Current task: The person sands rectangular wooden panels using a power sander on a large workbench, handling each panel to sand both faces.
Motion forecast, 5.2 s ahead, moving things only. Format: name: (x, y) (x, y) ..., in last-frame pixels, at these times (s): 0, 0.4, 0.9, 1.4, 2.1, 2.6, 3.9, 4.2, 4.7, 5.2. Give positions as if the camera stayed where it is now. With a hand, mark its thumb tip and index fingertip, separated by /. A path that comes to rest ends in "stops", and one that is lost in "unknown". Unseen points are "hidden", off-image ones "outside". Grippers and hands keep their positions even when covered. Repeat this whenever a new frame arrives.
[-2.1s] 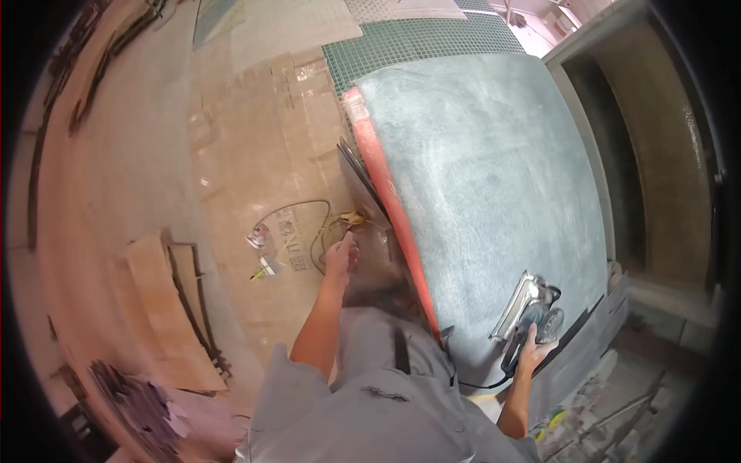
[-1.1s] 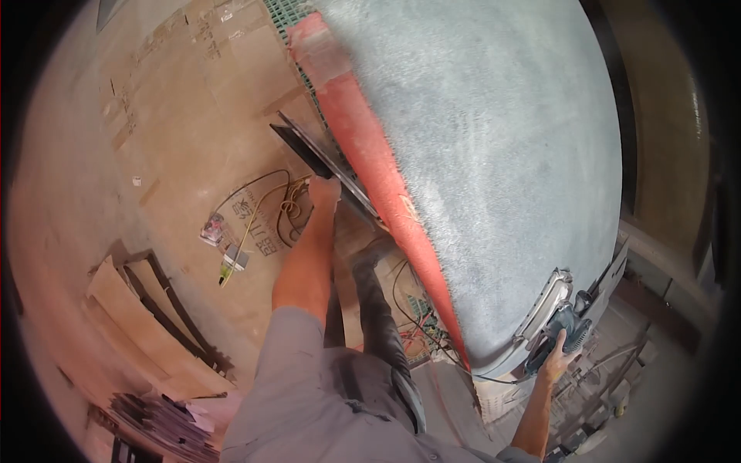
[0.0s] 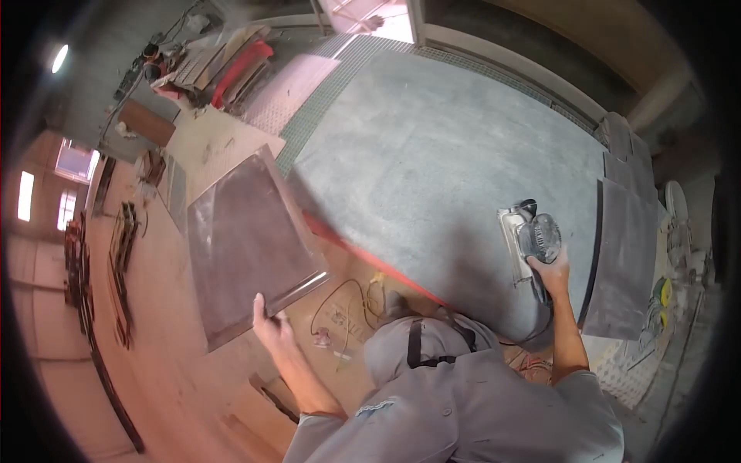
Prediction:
electric power sander: (531, 241) (532, 249) (542, 307) (415, 217) (431, 238) (354, 195) (369, 208) (480, 276) (376, 204) (393, 194)
dark brown rectangular wooden panel: (249, 245) (414, 203) (425, 192) (437, 189) (436, 199) (436, 192) stops
left hand: (257, 294)/(258, 295) (456, 252)/(474, 258) (410, 234)/(400, 232) (360, 166)/(351, 161) (360, 169)/(358, 171) (359, 166)/(354, 175) (374, 179)/(365, 182) (482, 238)/(472, 233) (375, 175)/(367, 178) (400, 165)/(389, 168)
right hand: (532, 259)/(550, 241) (535, 273)/(537, 271) (538, 335)/(540, 332) (427, 243)/(438, 207) (450, 270)/(458, 236) (367, 217)/(377, 195) (388, 233)/(399, 203) (484, 294)/(498, 271) (396, 226)/(406, 197) (409, 219)/(423, 192)

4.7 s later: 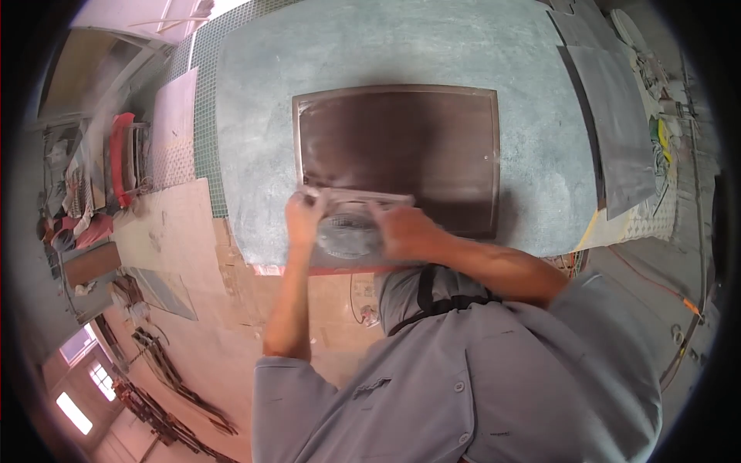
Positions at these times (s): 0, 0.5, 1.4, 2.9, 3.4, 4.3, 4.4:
electric power sander: (350, 226) (360, 207) (305, 200) (286, 153) (292, 103) (498, 98) (501, 101)
left hand: (325, 191)/(318, 198) (343, 165)/(333, 174) (285, 164)/(280, 174) (266, 125)/(262, 136) (271, 77)/(266, 89) (455, 68)/(441, 74) (465, 70)/(451, 75)
right hand: (389, 241)/(375, 199) (398, 227)/(391, 181) (343, 207)/(336, 183) (326, 156)/(318, 143) (321, 107)/(320, 94) (514, 117)/(510, 106) (521, 118)/(517, 107)

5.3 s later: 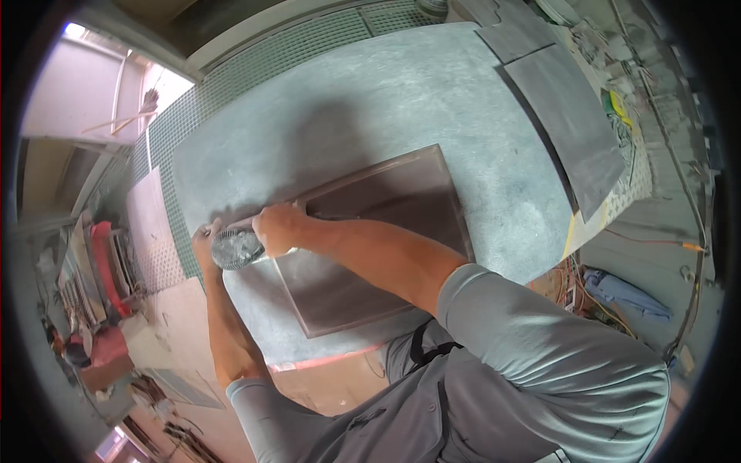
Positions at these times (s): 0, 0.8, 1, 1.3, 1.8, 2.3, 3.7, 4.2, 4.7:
electric power sander: (241, 245) (434, 195) (434, 195) (344, 215) (253, 288) (354, 225) (321, 275) (449, 213) (299, 310)
left hand: (219, 220)/(219, 233) (404, 158)/(393, 164) (403, 157)/(390, 163) (310, 183)/(305, 193) (227, 265)/(228, 275) (322, 190)/(315, 197) (291, 237)/(290, 249) (414, 176)/(404, 182) (265, 287)/(269, 296)
right hand: (274, 245)/(271, 237) (468, 206)/(448, 182) (467, 210)/(447, 185) (371, 233)/(355, 198) (285, 285)/(283, 279) (389, 242)/(366, 207) (362, 282)/(347, 249) (473, 229)/(462, 210) (334, 311)/(317, 286)

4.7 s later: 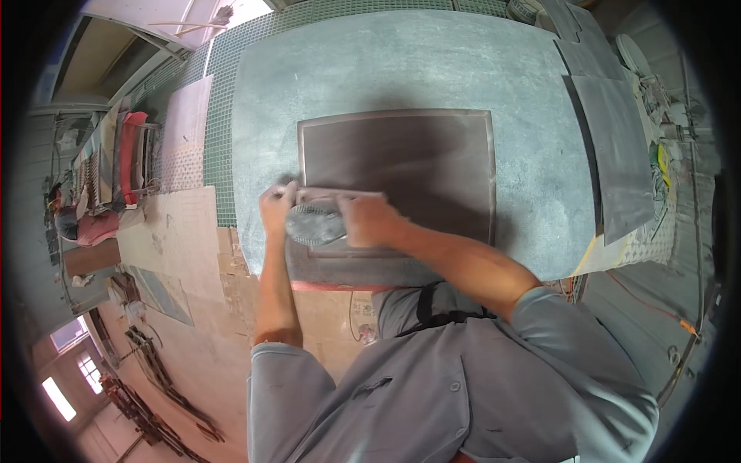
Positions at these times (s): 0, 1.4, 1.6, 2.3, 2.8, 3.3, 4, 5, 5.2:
electric power sander: (317, 218) (449, 236) (368, 204) (386, 258) (488, 209) (464, 118) (521, 247) (556, 230) (552, 222)
dark brown rectangular wooden panel: (397, 182) (397, 182) (397, 182) (397, 182) (397, 182) (397, 182) (399, 180) (401, 120) (397, 48)
left hand: (293, 185)/(292, 197) (417, 199)/(407, 205) (337, 176)/(332, 186) (363, 216)/(358, 226) (464, 167)/(454, 172) (435, 96)/(423, 99) (452, 252)/(448, 237) (399, 145)/(397, 118) (385, 18)/(332, 23)
right hand: (353, 228)/(345, 200) (470, 252)/(457, 211) (391, 227)/(375, 191) (417, 279)/(411, 232) (509, 225)/(500, 196) (493, 138)/(487, 128) (532, 288)/(541, 269) (556, 260)/(558, 254) (551, 256)/(555, 246)

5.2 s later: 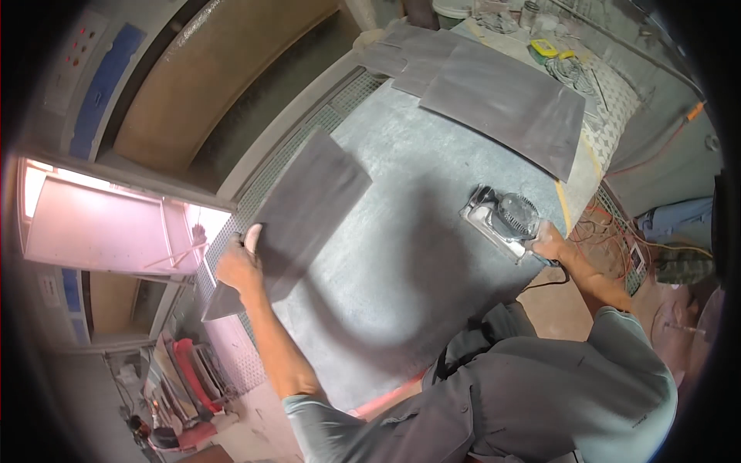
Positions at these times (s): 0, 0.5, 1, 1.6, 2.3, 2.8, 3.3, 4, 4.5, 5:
electric power sander: (505, 220) (507, 222) (490, 236) (430, 260) (482, 279) (470, 272) (411, 239) (445, 317) (382, 271) (374, 282)
dark brown rectangular wooden panel: (295, 220) (402, 283) (398, 285) (393, 290) stops
left hand: (258, 229)/(242, 248) (375, 253)/(347, 237) (405, 276)/(391, 269) (400, 253)/(401, 262) (446, 271)/(445, 278) (435, 265)/(434, 272) (373, 229)/(373, 236) (409, 309)/(410, 316) (347, 259)/(348, 266) (338, 272)/(341, 280)
right hand: (527, 245)/(526, 233) (529, 245)/(528, 232) (521, 259)/(516, 246) (453, 251)/(429, 243) (502, 277)/(479, 259) (494, 274)/(473, 258) (434, 237)/(424, 228) (475, 318)/(445, 293) (403, 269)/(382, 255) (394, 286)/(375, 268)

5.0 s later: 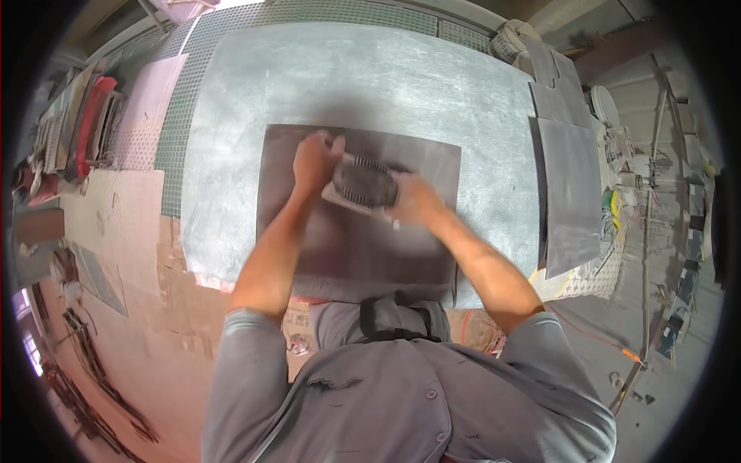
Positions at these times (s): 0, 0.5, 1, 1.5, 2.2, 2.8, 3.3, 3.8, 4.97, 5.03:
electric power sander: (364, 185) (345, 262) (318, 129) (304, 276) (275, 131) (256, 253) (259, 242) (274, 124) (429, 285) (406, 286)
left hand: (339, 141)/(329, 150) (311, 224)/(306, 233) (300, 92)/(293, 100) (271, 242)/(270, 254) (258, 99)/(252, 108) (231, 219)/(229, 231) (237, 206)/(233, 217) (257, 94)/(252, 100) (415, 260)/(409, 259) (385, 261)/(378, 262)
right hand: (383, 209)/(380, 175) (376, 277)/(362, 235) (338, 145)/(339, 135) (336, 288)/(322, 248) (289, 146)/(295, 127) (290, 265)/(281, 234) (291, 256)/(284, 218) (289, 139)/(295, 125) (452, 305)/(447, 266) (434, 309)/(421, 268)

